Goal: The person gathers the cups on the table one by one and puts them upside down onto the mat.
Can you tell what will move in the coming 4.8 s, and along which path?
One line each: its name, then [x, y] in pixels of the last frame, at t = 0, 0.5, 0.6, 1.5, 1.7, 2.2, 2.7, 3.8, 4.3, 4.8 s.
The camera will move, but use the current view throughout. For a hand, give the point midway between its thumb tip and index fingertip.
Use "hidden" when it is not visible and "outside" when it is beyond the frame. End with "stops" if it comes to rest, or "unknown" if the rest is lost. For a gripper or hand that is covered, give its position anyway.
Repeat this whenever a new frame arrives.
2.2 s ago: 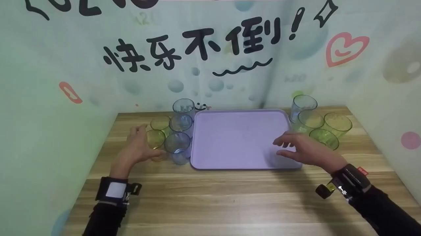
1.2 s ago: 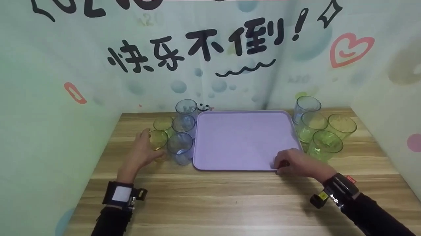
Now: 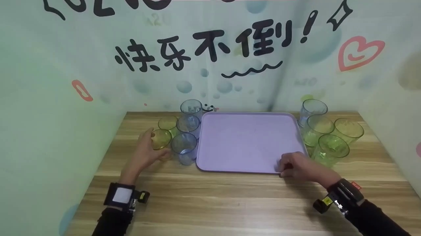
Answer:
yellow translucent cup: [162, 143] [157, 138] [157, 136] [160, 126] [163, 124] [172, 125] [178, 126] [191, 124] [201, 118] [215, 116]
left hand: [160, 134] [155, 128] [154, 127] [156, 117] [159, 116] [168, 117] [174, 118] [184, 117] [190, 111] [204, 109]
right hand: [280, 170] [279, 170] [279, 170] [280, 169] [279, 170] [279, 170] [279, 169] [276, 166] [264, 134] [257, 122]

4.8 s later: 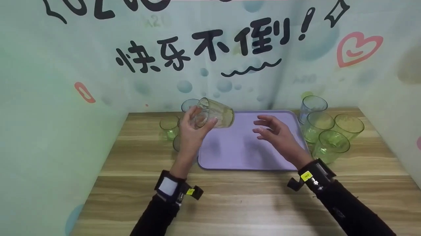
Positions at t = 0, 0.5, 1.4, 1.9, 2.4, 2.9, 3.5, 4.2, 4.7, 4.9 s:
yellow translucent cup: [216, 115] [239, 117] [243, 119] [243, 117] [237, 120] [231, 125] [223, 120] [220, 117] stops
left hand: [204, 108] [226, 111] [230, 126] [234, 164] [232, 164] [232, 164] [232, 162] [228, 161] [231, 163] [231, 163]
right hand: [257, 120] [250, 117] [253, 115] [254, 113] [245, 112] [236, 112] [226, 108] [221, 105] stops

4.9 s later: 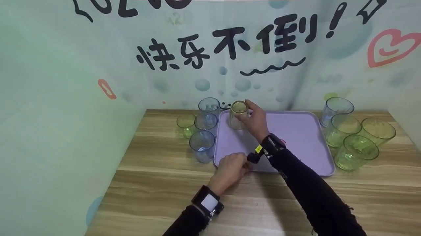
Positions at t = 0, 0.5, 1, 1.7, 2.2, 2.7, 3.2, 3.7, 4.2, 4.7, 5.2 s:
left hand: [248, 164] [249, 164] [250, 163] [249, 164] [250, 164] [250, 164] [250, 164] [248, 162] [221, 139] [202, 132] [197, 136]
right hand: [239, 103] [240, 103] [241, 104] [268, 118] [284, 159] [291, 170] stops

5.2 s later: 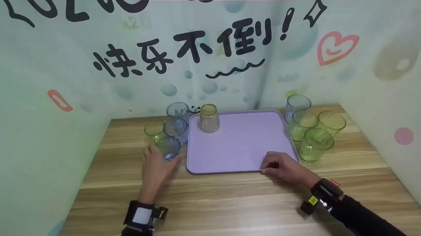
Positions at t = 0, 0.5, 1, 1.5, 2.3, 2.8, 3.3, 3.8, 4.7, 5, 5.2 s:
blue translucent cup: [170, 151] [170, 151] [169, 152] [167, 150] [178, 154] [191, 155] [202, 149] [212, 145] [228, 147] stops
left hand: [166, 143] [167, 144] [166, 143] [164, 141] [176, 145] [189, 145] [198, 142] [201, 139] [214, 142] stops
right hand: [262, 167] [262, 167] [262, 167] [262, 167] [261, 167] [261, 167] [257, 160] [249, 144] [241, 143] stops

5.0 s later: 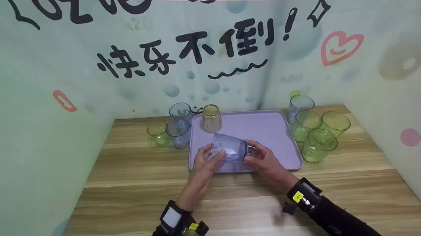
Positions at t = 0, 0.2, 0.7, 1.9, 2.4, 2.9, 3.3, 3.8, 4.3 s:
blue translucent cup: [230, 148] [231, 149] [233, 147] [239, 143] [247, 138] [246, 129] [245, 124] [243, 121] [243, 118]
left hand: [217, 143] [218, 144] [221, 144] [233, 162] [225, 168] stops
right hand: [243, 145] [245, 145] [246, 142] [246, 139] [252, 133] [250, 124] [249, 119] [248, 113] [246, 109]

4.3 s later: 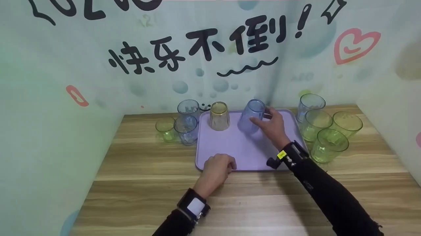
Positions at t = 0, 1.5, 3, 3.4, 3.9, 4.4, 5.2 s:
blue translucent cup: [252, 116] [243, 113] stops
left hand: [231, 164] [231, 164] [231, 164] [231, 165] [231, 164] [231, 161] [166, 114]
right hand: [254, 108] [245, 106] [252, 150] [251, 168] stops

